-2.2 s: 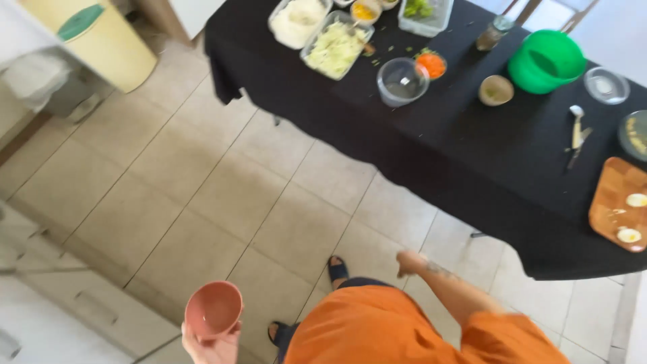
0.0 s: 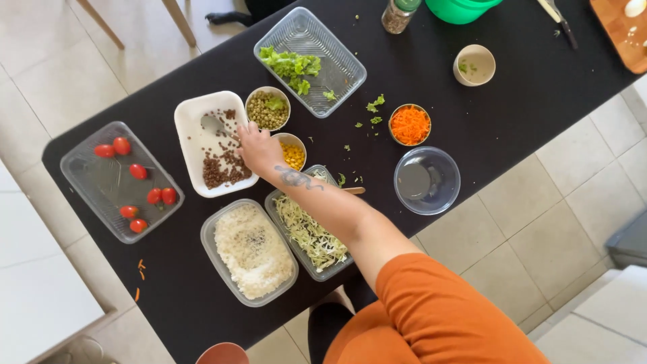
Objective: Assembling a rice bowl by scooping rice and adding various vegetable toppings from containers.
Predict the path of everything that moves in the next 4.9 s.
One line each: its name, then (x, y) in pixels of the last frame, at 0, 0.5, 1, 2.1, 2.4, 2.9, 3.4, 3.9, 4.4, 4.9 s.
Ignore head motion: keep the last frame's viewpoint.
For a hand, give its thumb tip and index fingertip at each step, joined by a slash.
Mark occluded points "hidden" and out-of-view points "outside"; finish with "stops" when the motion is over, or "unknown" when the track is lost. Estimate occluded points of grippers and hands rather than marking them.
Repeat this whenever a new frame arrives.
small terracotta-pink bowl: hidden hidden hidden (264, 362) (256, 343) outside outside (248, 336) (204, 349) (210, 302)
metal spoon with cream handle: (547, 7) (547, 7) outside (235, 222) (252, 242) (238, 263) (233, 248) (255, 239) (248, 259) (222, 279)
right hand: (239, 151)/(243, 131) (516, 73)/(526, 63) (539, 20)/(548, 14) (251, 218)/(240, 224) (272, 234)/(260, 237) (244, 247)/(248, 247) (241, 236)/(241, 234) (269, 236)/(265, 237) (259, 259)/(257, 254) (244, 272)/(236, 268)

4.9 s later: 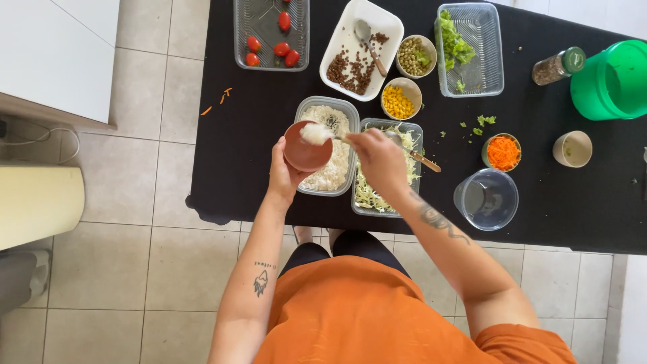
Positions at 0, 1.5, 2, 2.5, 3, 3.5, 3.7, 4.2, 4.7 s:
small terracotta-pink bowl: (307, 147) (299, 144) (289, 156) (282, 151) (308, 140) (289, 151) (288, 152) (286, 146) (310, 142)
metal spoon with cream handle: (334, 136) (331, 134) (343, 143) (337, 153) (331, 135) (338, 124) (333, 160) (346, 147) (328, 143)
left hand: (281, 133)/(300, 134) (271, 137)/(286, 135) (262, 151)/(273, 146) (256, 149)/(267, 151) (281, 137)/(291, 138) (264, 149)/(274, 150) (264, 151)/(275, 151) (260, 146)/(270, 144) (285, 139)/(293, 138)
right hand: (353, 144)/(348, 138) (354, 148)/(343, 139) (359, 158)/(352, 151) (345, 162)/(339, 157) (355, 149)/(344, 138) (356, 138)/(346, 129) (343, 160)/(336, 158) (355, 159)/(351, 153) (353, 157)/(339, 148)

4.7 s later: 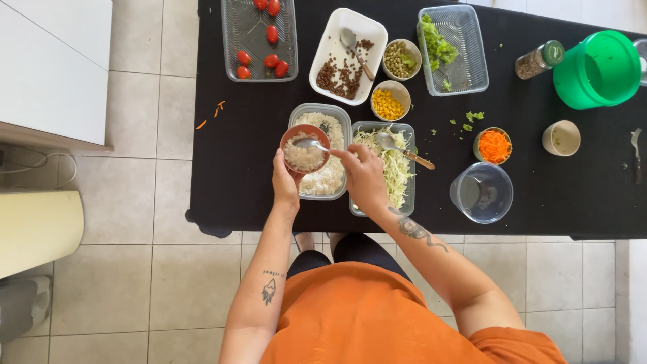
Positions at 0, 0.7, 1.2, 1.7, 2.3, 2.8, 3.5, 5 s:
small terracotta-pink bowl: (304, 149) (284, 157) (285, 153) (306, 147) (283, 160) (287, 162) (296, 147) (285, 162)
metal spoon with cream handle: (321, 148) (326, 171) (338, 154) (321, 149) (322, 130) (326, 173) (339, 141) (328, 165)
left hand: (279, 147)/(287, 146) (260, 158)/(267, 158) (259, 154)/(267, 155) (280, 145)/(287, 143) (259, 159)/(265, 161) (261, 159)/(269, 160) (270, 146)/(276, 146) (260, 162)/(264, 158)
right hand: (347, 159)/(332, 151) (335, 173)/(328, 171) (351, 160)/(344, 155) (345, 162)/(333, 153) (338, 142)/(327, 135) (333, 175)/(326, 172) (355, 150)/(347, 143) (344, 165)/(332, 164)

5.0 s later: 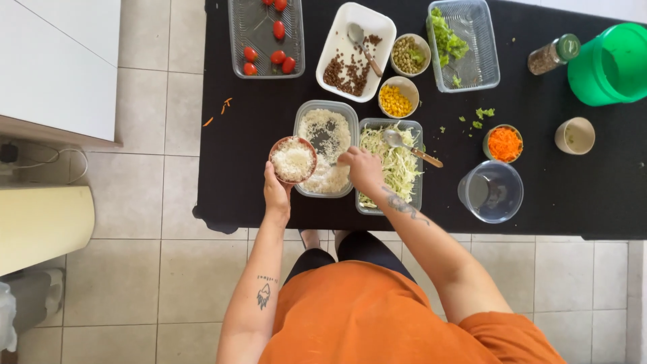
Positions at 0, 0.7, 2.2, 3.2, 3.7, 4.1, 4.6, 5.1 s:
small terracotta-pink bowl: (292, 160) (288, 148) (293, 157) (303, 143) (312, 144) (312, 147) (313, 148) (293, 151)
metal spoon with cream handle: (336, 163) (350, 144) (329, 164) (355, 127) (333, 143) (336, 140) (333, 145) (350, 136)
left hand: (267, 160)/(272, 156) (262, 149)/(266, 146) (268, 159)/(272, 154) (278, 142)/(282, 140) (286, 142)/(290, 138) (286, 144)/(289, 138) (287, 147)/(289, 137) (268, 151)/(270, 146)
right hand: (351, 163)/(340, 162) (367, 146)/(359, 144) (339, 160)/(334, 161) (369, 130)/(365, 124) (352, 153)/(338, 145) (361, 151)/(350, 143) (355, 155)/(344, 149) (369, 144)/(358, 137)

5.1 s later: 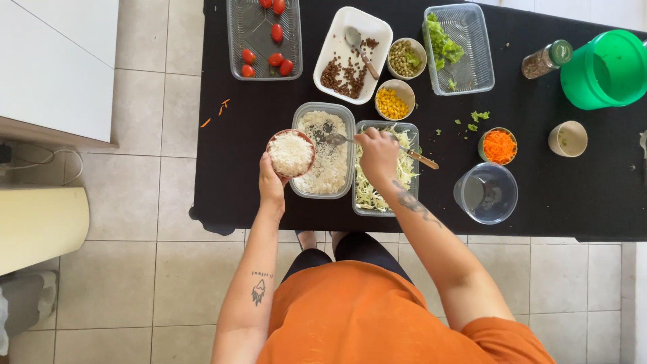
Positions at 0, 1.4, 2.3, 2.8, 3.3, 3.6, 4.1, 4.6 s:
small terracotta-pink bowl: (290, 154) (312, 152) (310, 152) (310, 153) (309, 153) (304, 155) (287, 156) (320, 167)
metal spoon with cream handle: (347, 140) (337, 137) (331, 158) (325, 162) (321, 151) (336, 152) (333, 149) (331, 155)
left hand: (265, 153)/(267, 148) (285, 149)/(289, 145) (283, 148)/(285, 142) (283, 150)/(286, 142) (284, 151)/(289, 143) (278, 152)/(282, 144) (260, 154)/(261, 150) (295, 158)/(296, 153)
right hand: (365, 147)/(354, 140) (359, 144)/(347, 137) (350, 167)/(344, 163) (345, 169)/(336, 165) (340, 160)/(333, 155) (351, 158)/(346, 152) (350, 164)/(338, 153) (353, 175)/(345, 156)

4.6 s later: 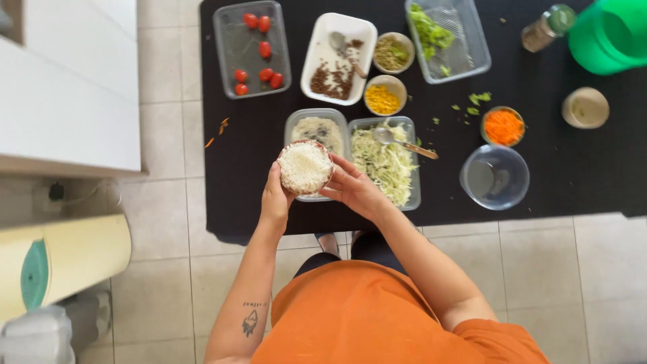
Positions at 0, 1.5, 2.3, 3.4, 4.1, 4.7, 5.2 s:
small terracotta-pink bowl: (304, 168) (558, 163) (574, 159) (388, 226) (250, 174) (279, 144) (327, 124)
metal spoon with cream handle: (326, 142) (326, 142) (326, 142) (326, 142) (322, 159) (335, 135) (342, 137)
left hand: (276, 162)/(282, 157) (478, 188)/(471, 195) (478, 192)/(462, 193) (364, 235)/(376, 213) (224, 170)/(246, 151) (264, 126)/(276, 125) (327, 108)/(328, 101)
right hand: (337, 172)/(329, 155) (558, 186)/(574, 165) (605, 169)/(598, 156) (441, 197)/(432, 186) (324, 171)/(328, 161) (364, 153)/(354, 143) (369, 145)/(358, 136)

